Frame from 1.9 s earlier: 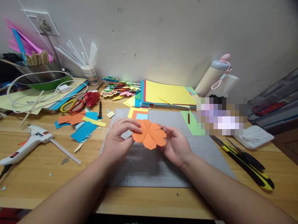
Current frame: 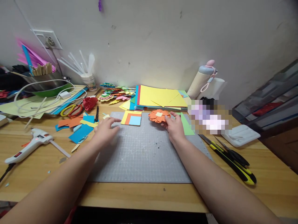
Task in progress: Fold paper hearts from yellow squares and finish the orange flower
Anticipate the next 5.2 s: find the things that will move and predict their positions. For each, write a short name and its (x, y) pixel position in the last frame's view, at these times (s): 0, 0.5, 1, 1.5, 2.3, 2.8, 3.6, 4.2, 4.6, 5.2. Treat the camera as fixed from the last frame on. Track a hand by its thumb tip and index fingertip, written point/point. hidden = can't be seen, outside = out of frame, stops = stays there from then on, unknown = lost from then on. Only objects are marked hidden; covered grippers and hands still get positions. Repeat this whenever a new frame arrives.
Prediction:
stack of yellow paper squares: (131, 117) (131, 117) (131, 117) (131, 117) (135, 112) (136, 114) (147, 121) (136, 136) (133, 139) (130, 140)
single yellow paper square: hidden hidden hidden hidden hidden hidden (147, 121) (137, 137) (145, 130) (135, 132)
left hand: (119, 126)/(121, 122) (152, 167)/(156, 146) (140, 134)/(141, 132) (134, 122)/(131, 114) (132, 121)/(130, 118) (132, 121)/(130, 120) (136, 113)/(132, 107) (130, 131)/(131, 136) (127, 134)/(130, 120) (130, 130)/(124, 131)
right hand: (165, 115)/(170, 113) (161, 119)/(170, 111) (151, 127)/(150, 118) (135, 144)/(135, 128) (148, 112)/(143, 109) (136, 108)/(138, 107) (154, 118)/(157, 121) (144, 131)/(150, 136) (150, 124)/(152, 130) (138, 138)/(139, 130)

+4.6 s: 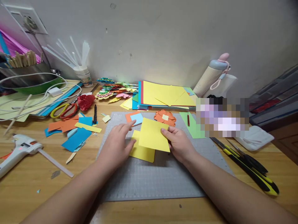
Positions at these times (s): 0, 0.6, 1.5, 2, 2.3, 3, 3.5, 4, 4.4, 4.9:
stack of yellow paper squares: (142, 148) (141, 153) (141, 153) (141, 153) (141, 153) (141, 153) (141, 143) (147, 134) stops
single yellow paper square: (154, 134) (145, 139) (148, 143) (148, 143) (147, 146) (141, 178) (136, 207) (140, 171) (142, 175) (142, 173)
tiny yellow paper squares: (114, 140) (114, 140) (114, 140) (114, 140) (114, 140) (114, 140) (114, 140) (114, 140) (114, 140) (112, 132)
left hand: (134, 140)/(136, 123) (139, 137)/(130, 137) (143, 139)/(142, 144) (143, 138)/(142, 145) (143, 141)/(142, 137) (139, 167)/(135, 172) (138, 202)/(135, 203) (138, 162)/(135, 166) (136, 155)/(134, 158) (118, 134)/(106, 132)
right hand: (161, 128)/(162, 134) (151, 148)/(149, 136) (154, 142)/(149, 140) (154, 142)/(149, 140) (152, 143)/(149, 144) (154, 144)/(150, 151) (145, 164)/(137, 160) (153, 143)/(147, 146) (148, 165)/(149, 170) (149, 163)/(152, 170)

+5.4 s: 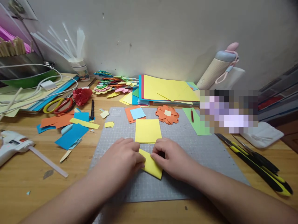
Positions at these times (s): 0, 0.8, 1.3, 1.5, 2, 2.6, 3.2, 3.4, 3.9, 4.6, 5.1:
left hand: (143, 162)/(141, 169) (137, 163)/(144, 166) (140, 164)/(143, 167) (140, 164)/(142, 168) (142, 163)/(139, 170) (147, 179)/(146, 180) (128, 167)/(125, 170) (136, 161)/(133, 165) (147, 170)/(147, 179) (166, 189)/(164, 197) (141, 184)/(151, 178)
right hand: (154, 154)/(157, 160) (153, 156)/(154, 159) (154, 152)/(152, 158) (154, 152)/(152, 158) (154, 153)/(152, 158) (153, 156)/(161, 166) (153, 156)/(163, 169) stops

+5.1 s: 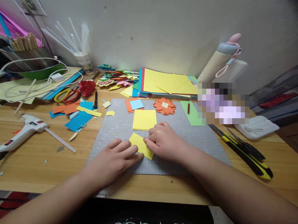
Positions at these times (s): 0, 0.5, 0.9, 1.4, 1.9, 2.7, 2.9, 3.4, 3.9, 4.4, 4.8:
single yellow paper square: (141, 146) (140, 146) (141, 146) (140, 141) (139, 143) (144, 142) (145, 142) (146, 143) (142, 145) stops
left hand: (134, 160)/(143, 156) (120, 148)/(130, 150) (120, 140)/(127, 143) (140, 145)/(141, 142) (138, 139)/(139, 142) (140, 145)/(142, 136) (140, 148)/(143, 136) (135, 139)/(137, 143) (131, 152)/(137, 155) (134, 145)/(128, 150) (132, 151)/(140, 146)
right hand: (147, 139)/(155, 149) (146, 139)/(156, 150) (146, 139)/(155, 150) (146, 144)/(146, 148) (142, 152)/(143, 154) (170, 155)/(169, 160) (158, 133)/(154, 134) (151, 136)/(145, 129) (148, 171)/(153, 155) (147, 140)/(153, 145) (147, 137)/(151, 142)

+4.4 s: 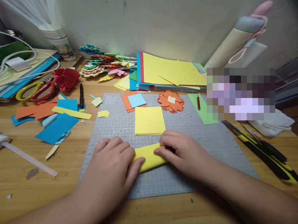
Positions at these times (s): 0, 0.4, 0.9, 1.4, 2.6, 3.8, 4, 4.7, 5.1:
left hand: (140, 159)/(132, 165) (138, 166)/(148, 158) (141, 166)/(148, 152) (137, 170)/(148, 154) (132, 173)/(148, 154) (132, 167)/(145, 156) (133, 164)/(147, 156) (133, 157)/(147, 151) (129, 154)/(147, 151)
right hand: (157, 149)/(165, 155) (155, 144)/(162, 151) (155, 144)/(161, 149) (161, 144)/(165, 152) (160, 150)/(158, 151) (154, 163)/(145, 154) (156, 147)/(151, 156) (154, 184)/(154, 184) (170, 173)/(159, 173)

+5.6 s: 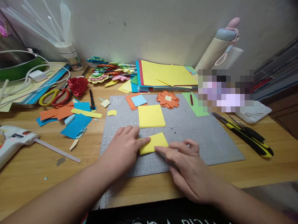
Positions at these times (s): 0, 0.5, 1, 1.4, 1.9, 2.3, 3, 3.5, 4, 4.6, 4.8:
left hand: (139, 142)/(151, 140) (141, 143)/(151, 141) (144, 146)/(151, 141) (148, 149)/(152, 142) (148, 150)/(151, 143) (148, 149)/(149, 145) (147, 161)/(149, 160) (140, 162)/(144, 162) (135, 157)/(137, 160) (145, 154)/(144, 139) (143, 155)/(145, 147)
right hand: (173, 167)/(162, 160) (166, 174)/(153, 165) (161, 191)/(152, 183) (163, 159)/(155, 155) (176, 152)/(166, 151) (183, 145)/(170, 143) (174, 152)/(165, 153) (172, 151)/(162, 150) (158, 145)/(162, 150) (155, 152)/(156, 141) (160, 149)/(163, 147)

